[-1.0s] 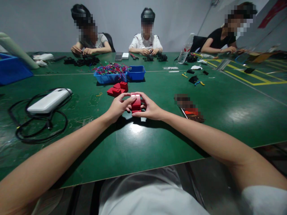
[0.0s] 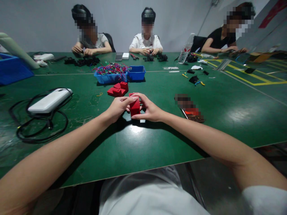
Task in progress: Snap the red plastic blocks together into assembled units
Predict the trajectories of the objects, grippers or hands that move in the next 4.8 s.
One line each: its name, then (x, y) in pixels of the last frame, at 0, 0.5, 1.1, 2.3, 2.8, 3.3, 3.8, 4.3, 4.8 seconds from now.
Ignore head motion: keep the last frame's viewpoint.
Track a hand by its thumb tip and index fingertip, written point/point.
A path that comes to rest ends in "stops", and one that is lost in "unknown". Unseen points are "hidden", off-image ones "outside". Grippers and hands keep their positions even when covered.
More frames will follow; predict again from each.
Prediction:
red plastic block: (135, 105) (134, 104) (134, 104) (136, 100) (140, 98) (143, 96) (157, 91) (169, 86) (170, 85)
left hand: (137, 98)/(138, 101) (137, 98)/(138, 101) (137, 101)/(138, 102) (132, 108)/(135, 108) (133, 110)/(136, 106) (133, 110)/(136, 106) (133, 110)/(136, 107) (134, 110)/(136, 106) (133, 109)/(136, 101)
right hand: (133, 120)/(130, 96) (132, 120)/(131, 96) (132, 119)/(130, 96) (131, 111)/(138, 93) (137, 107)/(143, 93) (146, 102)/(143, 86) (159, 93)/(156, 83) (171, 85)/(169, 84) (153, 102)/(154, 89)

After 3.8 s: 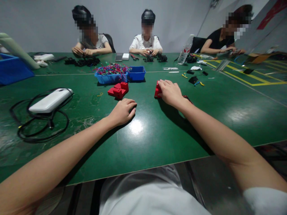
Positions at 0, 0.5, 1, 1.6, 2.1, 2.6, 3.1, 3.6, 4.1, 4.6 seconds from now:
red plastic block: (158, 91) (169, 86) stops
red plastic block: (122, 91) (122, 91) (122, 91) (122, 91) (122, 91) (122, 91) (122, 91) (122, 91) (131, 98) (137, 101)
left hand: (135, 109)/(138, 106) (136, 109)/(138, 105) (135, 108)/(138, 100) (142, 113)/(144, 113) (143, 112)/(143, 112) (143, 112)/(145, 113) (143, 111)/(138, 112) (129, 101)/(124, 88) (135, 107)/(137, 99) (139, 112)/(142, 107)
right hand: (160, 92)/(157, 83) (172, 85)/(169, 84) (154, 101)/(155, 89) (137, 126)/(133, 119) stops

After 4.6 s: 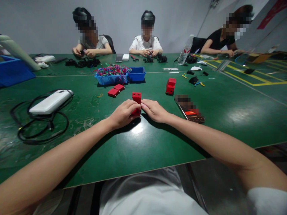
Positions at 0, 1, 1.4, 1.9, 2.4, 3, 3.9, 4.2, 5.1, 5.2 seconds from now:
left hand: (139, 114)/(141, 110) (138, 105)/(140, 106) (138, 107)/(138, 107) (138, 107)/(138, 107) (136, 103)/(134, 111) stops

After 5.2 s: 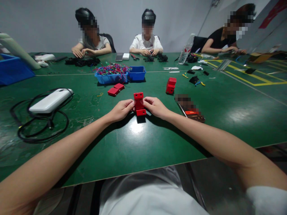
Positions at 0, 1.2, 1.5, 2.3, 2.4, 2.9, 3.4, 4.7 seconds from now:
red plastic block: (140, 105) (135, 104) (134, 103) (138, 100) (138, 99) (136, 103) (138, 105) (139, 102)
left hand: (137, 103)/(134, 110) (134, 102)/(134, 95) (133, 99)/(132, 94) (137, 104)/(133, 98) (136, 103)/(133, 98) (137, 103)/(130, 96) (140, 113)/(138, 97) (139, 106)/(139, 101)
right hand: (139, 102)/(141, 107) (140, 100)/(136, 104) (138, 116)/(135, 98) (142, 97)/(142, 95) (140, 103)/(141, 95) (137, 113)/(141, 105) (137, 115)/(138, 107) (137, 114)/(136, 107)

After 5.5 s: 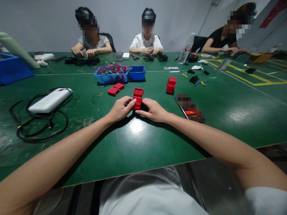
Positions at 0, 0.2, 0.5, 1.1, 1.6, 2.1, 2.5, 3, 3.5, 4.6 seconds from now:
red plastic block: (138, 99) (138, 99) (138, 98) (137, 99) (131, 98) (136, 104) (135, 101) (136, 98) (135, 101) (141, 99)
left hand: (137, 101)/(135, 105) (138, 103)/(137, 104) (141, 108)/(138, 102) (140, 106)/(138, 102) (127, 93)/(129, 101) (132, 99)/(132, 104) (133, 99)/(134, 98) (137, 100)/(135, 102) (133, 97)/(132, 105) (138, 109)/(138, 106)
right hand: (136, 113)/(137, 108) (136, 112)/(136, 107) (137, 110)/(136, 105) (137, 111)/(137, 106) (138, 111)/(136, 105) (140, 110)/(135, 98) (140, 107)/(136, 97) (141, 104)/(138, 99) (142, 108)/(139, 100) (140, 103)/(140, 91)

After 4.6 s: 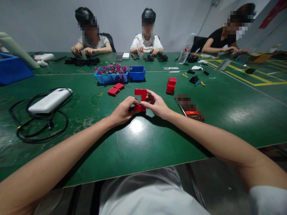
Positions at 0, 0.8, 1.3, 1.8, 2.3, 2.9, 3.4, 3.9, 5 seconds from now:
red plastic block: (141, 100) (135, 108) (139, 104) (139, 102) (142, 101) (142, 104) stops
left hand: (138, 110)/(138, 107) (139, 113)/(142, 105) (137, 108)/(137, 98) (139, 107)/(135, 98) (138, 104)/(136, 112) (139, 105)/(137, 110) (140, 104)/(138, 109) stops
right hand: (140, 104)/(141, 92) (140, 112)/(136, 103) (141, 108)/(140, 100) (140, 106)/(143, 94) (142, 99)/(144, 93) (142, 100)/(141, 95) (141, 101)/(140, 96) stops

